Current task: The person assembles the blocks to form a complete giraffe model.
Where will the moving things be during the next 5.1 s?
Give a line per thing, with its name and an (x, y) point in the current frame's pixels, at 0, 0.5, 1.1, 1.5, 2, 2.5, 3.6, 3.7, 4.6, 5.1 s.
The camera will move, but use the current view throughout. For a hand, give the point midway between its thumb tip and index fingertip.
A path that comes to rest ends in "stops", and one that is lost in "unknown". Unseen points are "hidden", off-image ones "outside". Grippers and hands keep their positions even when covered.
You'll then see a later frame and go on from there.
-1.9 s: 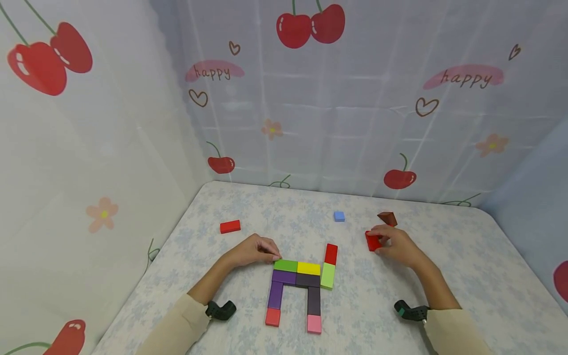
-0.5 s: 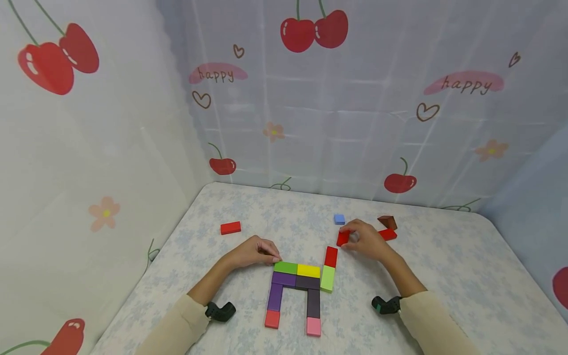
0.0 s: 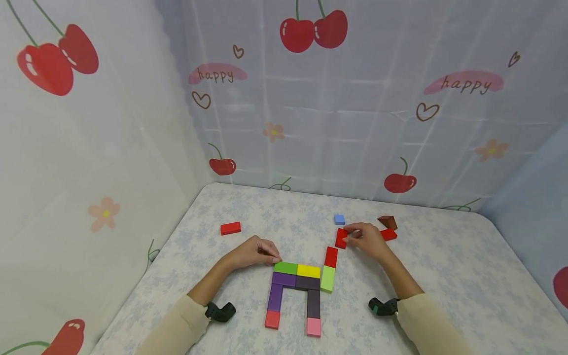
red rectangular block: (389, 235) (389, 235) (389, 235) (389, 235) (389, 235) (389, 235) (385, 235) (384, 234) (356, 224) (345, 221)
right hand: (346, 234) (341, 233) (338, 234) (338, 235) (352, 228) (385, 225) (385, 237) (384, 237) (358, 225) (347, 224)

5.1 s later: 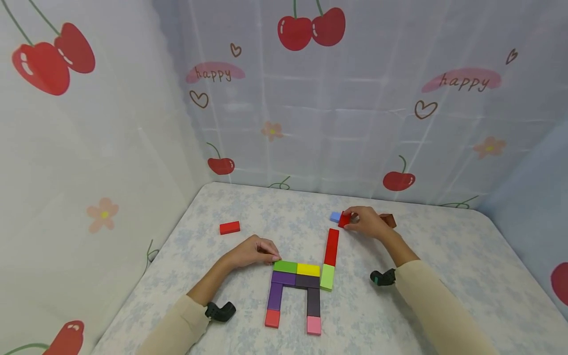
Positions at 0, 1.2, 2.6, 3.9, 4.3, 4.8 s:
right hand: (346, 222) (339, 220) (333, 211) (337, 205) (344, 208) (343, 209)

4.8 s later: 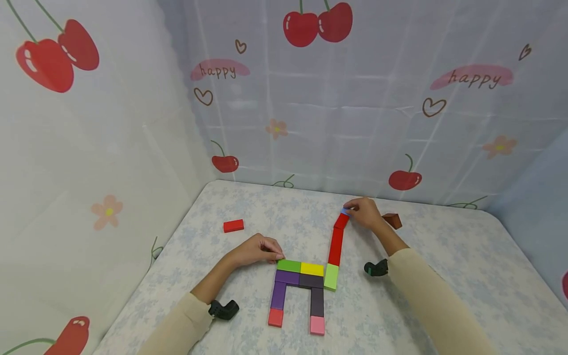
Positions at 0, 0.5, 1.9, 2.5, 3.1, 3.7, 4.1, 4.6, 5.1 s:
brown triangular block: (393, 220) (393, 220) (391, 220) (386, 221) (391, 217) (369, 216) (359, 213) stops
right hand: (348, 209) (346, 209) (397, 214) (392, 217) (393, 218) (373, 215) (362, 213) stops

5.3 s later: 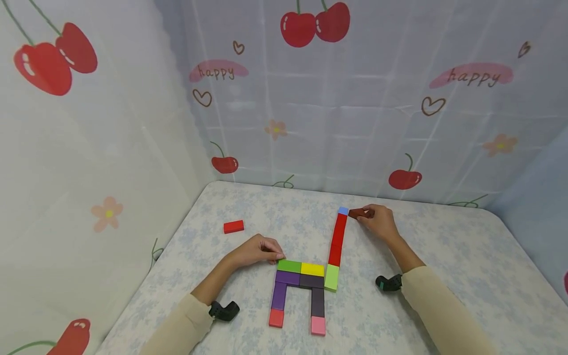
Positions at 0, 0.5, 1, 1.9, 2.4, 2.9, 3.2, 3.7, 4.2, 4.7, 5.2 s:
left hand: (285, 259) (285, 259) (285, 259) (285, 259) (285, 259) (285, 259) (285, 258) (274, 239) (245, 216) (238, 219) (236, 227)
right hand: (363, 214) (362, 214) (362, 214) (363, 243) (340, 268) (337, 273) stops

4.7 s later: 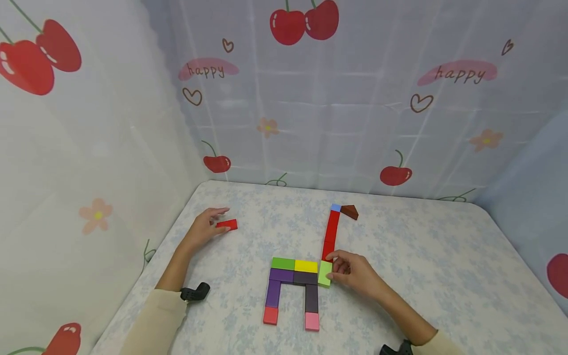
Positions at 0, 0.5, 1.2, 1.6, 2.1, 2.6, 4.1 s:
red rectangular block: (227, 225) (226, 225) (246, 232) (256, 250) (258, 263) stops
left hand: (231, 218) (229, 227) (249, 234) (259, 252) (261, 265) stops

